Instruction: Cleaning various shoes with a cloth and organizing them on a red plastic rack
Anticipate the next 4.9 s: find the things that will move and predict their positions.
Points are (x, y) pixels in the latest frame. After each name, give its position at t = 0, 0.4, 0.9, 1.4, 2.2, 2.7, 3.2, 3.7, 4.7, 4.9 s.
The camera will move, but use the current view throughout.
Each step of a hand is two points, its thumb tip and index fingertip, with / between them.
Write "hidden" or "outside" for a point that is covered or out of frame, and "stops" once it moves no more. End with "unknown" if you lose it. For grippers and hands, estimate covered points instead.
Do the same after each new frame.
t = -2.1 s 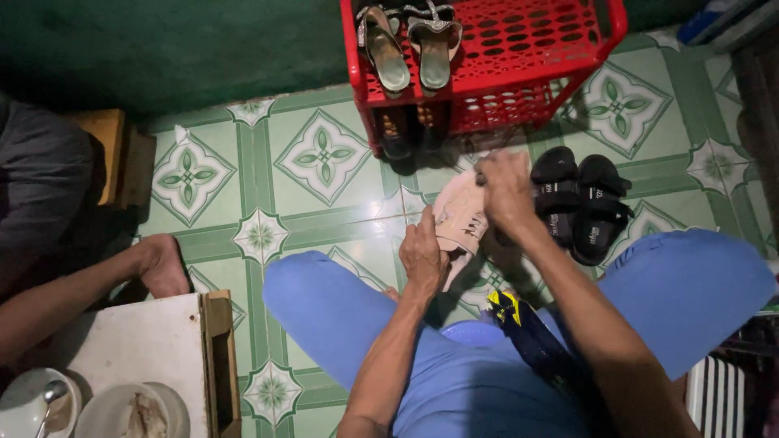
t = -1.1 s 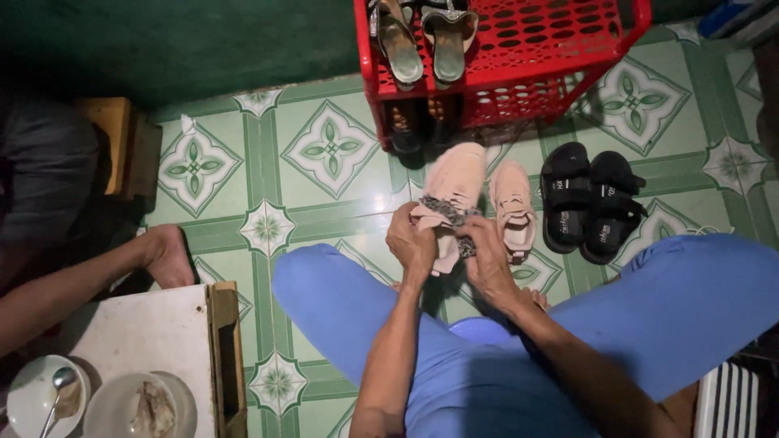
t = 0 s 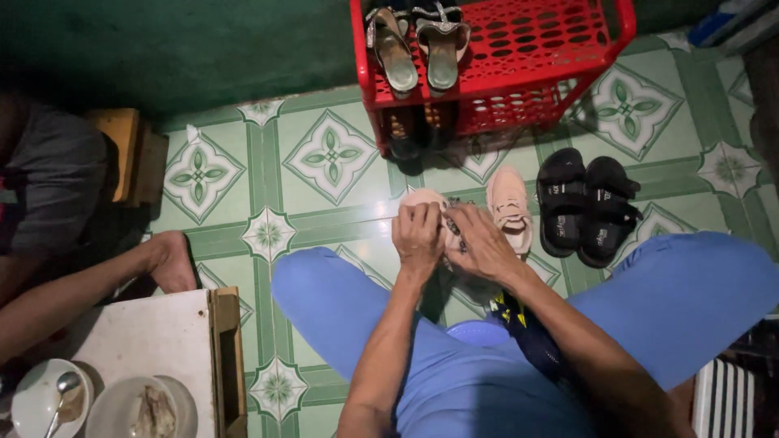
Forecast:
pink sneaker: (433, 217) (431, 212) (418, 225) (452, 266) (444, 247) (416, 211) (441, 206) (444, 193) (456, 197) (466, 182)
black-and-white patterned cloth: (453, 224) (462, 203) (446, 224) (419, 214) (438, 221) (451, 226) (411, 203) (441, 222) (494, 253) (499, 240)
left hand: (441, 224)/(436, 205) (439, 212)/(395, 196) (406, 225)/(406, 216) (422, 224)/(421, 221) (445, 220)/(422, 202) (428, 237)/(411, 218) (434, 234)/(437, 219) (428, 229)/(418, 197) (436, 221)/(434, 192) (450, 206)/(444, 177)
right hand: (452, 250)/(448, 212) (449, 236)/(454, 204) (454, 256)/(439, 229) (416, 229)/(406, 218) (460, 227)/(453, 203) (429, 257)/(428, 243) (407, 205)/(409, 184) (429, 241)/(418, 226) (492, 247)/(488, 235) (500, 238)/(498, 224)

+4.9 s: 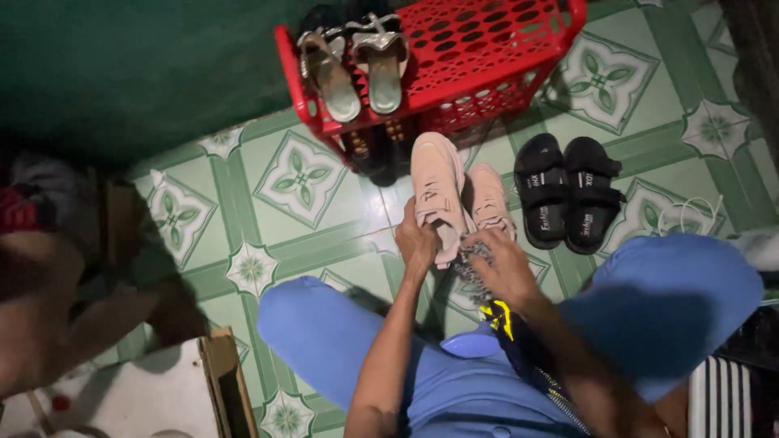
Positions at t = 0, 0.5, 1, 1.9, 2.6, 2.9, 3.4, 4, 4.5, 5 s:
pink sneaker: (438, 195) (476, 142) (468, 122) (464, 119) (464, 119) (464, 119) (464, 119) (463, 147) (494, 88) (443, 46)
pink sneaker: (489, 207) (489, 207) (489, 207) (489, 207) (479, 201) (482, 250) (434, 227) (446, 247) (454, 244) (452, 242)
black-and-white patterned cloth: (472, 263) (472, 259) (478, 251) (486, 259) (482, 263) (502, 221) (470, 189) (488, 144) (588, 146) (468, 73)
left hand: (424, 224)/(414, 195) (463, 152)/(452, 130) (460, 111)/(455, 105) (517, 223)/(512, 215) (476, 214)/(475, 207) (466, 238)/(467, 231) (453, 249)/(440, 241) (459, 260)/(446, 252) (463, 254)/(451, 247) (462, 254)/(449, 246)
right hand: (473, 260)/(470, 245) (470, 251)/(468, 237) (473, 255)/(471, 240) (460, 294)/(462, 285) (480, 244)/(472, 237) (496, 222)/(507, 194) (458, 188)/(484, 139) (479, 153)/(488, 136) (584, 118)/(598, 105) (461, 64)/(477, 40)

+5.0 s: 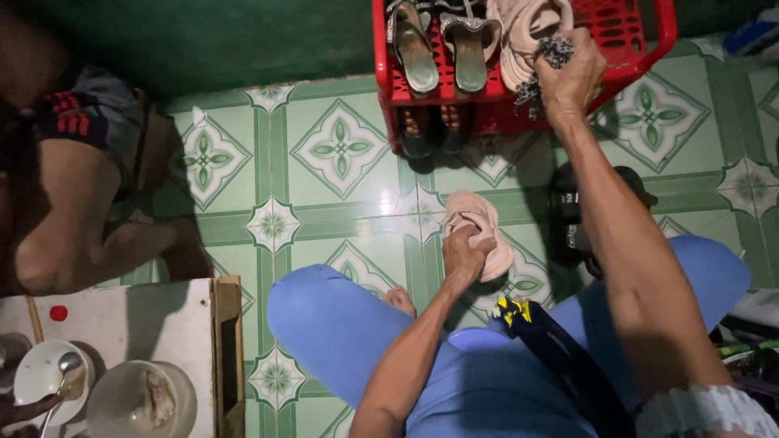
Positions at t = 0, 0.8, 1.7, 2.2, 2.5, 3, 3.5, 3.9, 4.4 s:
pink sneaker: (477, 234) (473, 224) (470, 246) (498, 244) (492, 250) (452, 219) (442, 217) (447, 222) (510, 241)
black-and-white patterned cloth: (545, 66) (459, 256) (465, 222) (491, 169) (481, 192) (459, 255) (445, 220) (446, 226) (518, 159)
left hand: (493, 242)/(480, 233) (438, 221)/(457, 229) (455, 229)/(461, 232) (501, 257)/(491, 252) (496, 253)/(484, 249) (446, 222)/(448, 228) (420, 212)/(439, 199) (423, 211)/(441, 204) (512, 268)/(501, 267)
right hand: (541, 55)/(564, 34) (466, 268)/(457, 243) (465, 234)/(460, 209) (495, 177)/(492, 153) (489, 199)/(481, 183) (465, 282)/(457, 258) (454, 231)/(445, 210) (462, 223)/(444, 212) (526, 162)/(529, 142)

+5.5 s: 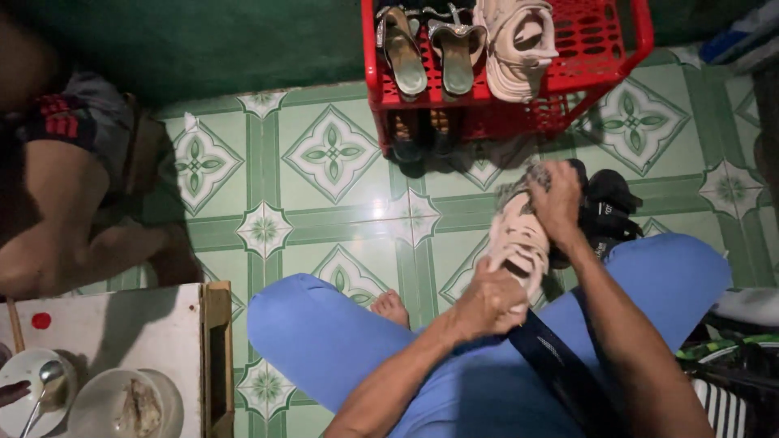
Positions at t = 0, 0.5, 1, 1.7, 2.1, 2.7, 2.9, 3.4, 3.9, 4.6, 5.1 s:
pink sneaker: (520, 243) (489, 224) (490, 198) (472, 193) (456, 183) (459, 190) (449, 211) (449, 202) (453, 199) (464, 192) (450, 186)
black-and-white patterned cloth: (531, 180) (506, 219) (511, 211) (517, 218) (480, 206) (446, 220) (462, 197) (437, 221) (510, 189) (547, 195) (513, 232)
left hand: (515, 306)/(516, 300) (500, 292)/(498, 285) (462, 237)/(442, 214) (424, 222)/(449, 211) (416, 219)/(441, 209) (423, 226)/(421, 215) (433, 225)/(424, 207) (422, 217)/(419, 206) (416, 216)/(411, 199) (403, 223)/(408, 189) (401, 216)/(395, 188)
right hand: (525, 183)/(534, 170) (501, 247)/(504, 211) (497, 231)/(513, 206) (511, 215)/(520, 198) (497, 202)/(484, 187) (434, 228)/(426, 205) (464, 206)/(458, 178) (445, 228)/(434, 203) (520, 188)/(520, 160) (576, 183)/(584, 162) (531, 224)/(537, 193)

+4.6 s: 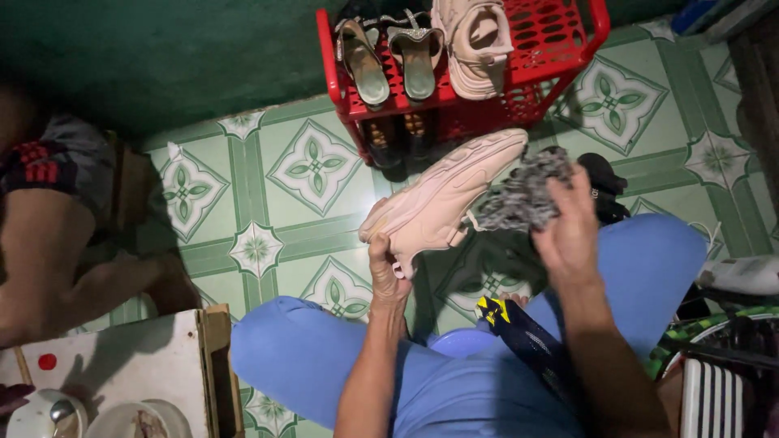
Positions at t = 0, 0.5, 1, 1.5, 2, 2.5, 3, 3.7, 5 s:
pink sneaker: (441, 200) (427, 195) (422, 202) (407, 177) (415, 183) (412, 178) (406, 177) (406, 211) (388, 216)
black-and-white patterned cloth: (523, 195) (496, 234) (443, 195) (450, 251) (465, 212) (464, 227) (474, 240) (409, 216) (447, 251)
left hand: (380, 237)/(387, 201) (379, 231)/(375, 201) (391, 227)/(380, 207) (342, 224)/(376, 197) (345, 225)/(383, 194) (347, 226)/(391, 199) (338, 226)/(379, 194) (378, 218)/(369, 213) (384, 221)/(386, 209)
right hand: (551, 181)/(556, 159) (512, 225)/(515, 193) (431, 221)/(418, 205) (465, 260)/(449, 250) (457, 207)/(455, 189) (448, 220)/(450, 213) (464, 228)/(468, 220) (421, 256)/(394, 224) (440, 251)/(451, 218)

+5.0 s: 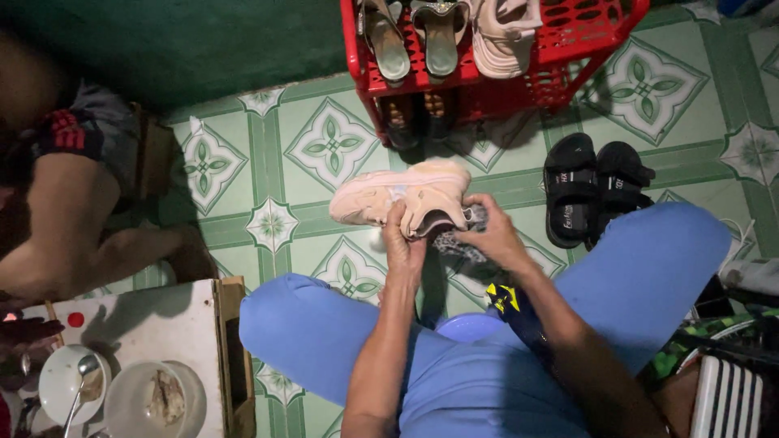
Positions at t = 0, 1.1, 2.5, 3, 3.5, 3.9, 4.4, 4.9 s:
pink sneaker: (404, 198) (457, 223) (598, 84) (591, 21) (579, 14) outside stops
black-and-white patterned cloth: (463, 236) (463, 180) (595, 213) (628, 74) (618, 53) (554, 113) (453, 176) hidden
left hand: (400, 203)/(403, 192) (477, 236)/(448, 218) (597, 123)/(562, 90) (547, 152)/(538, 143) (534, 150)/(527, 137) (471, 121)/(478, 124) (446, 175)/(458, 179) (469, 187)/(474, 188)
right hand: (456, 236)/(468, 203) (458, 186)/(451, 171) (606, 152)/(625, 121) (625, 10)/(632, 6) (602, 3)/outside (554, 73)/(546, 72) (453, 181)/(455, 163) (548, 201)/(579, 177)

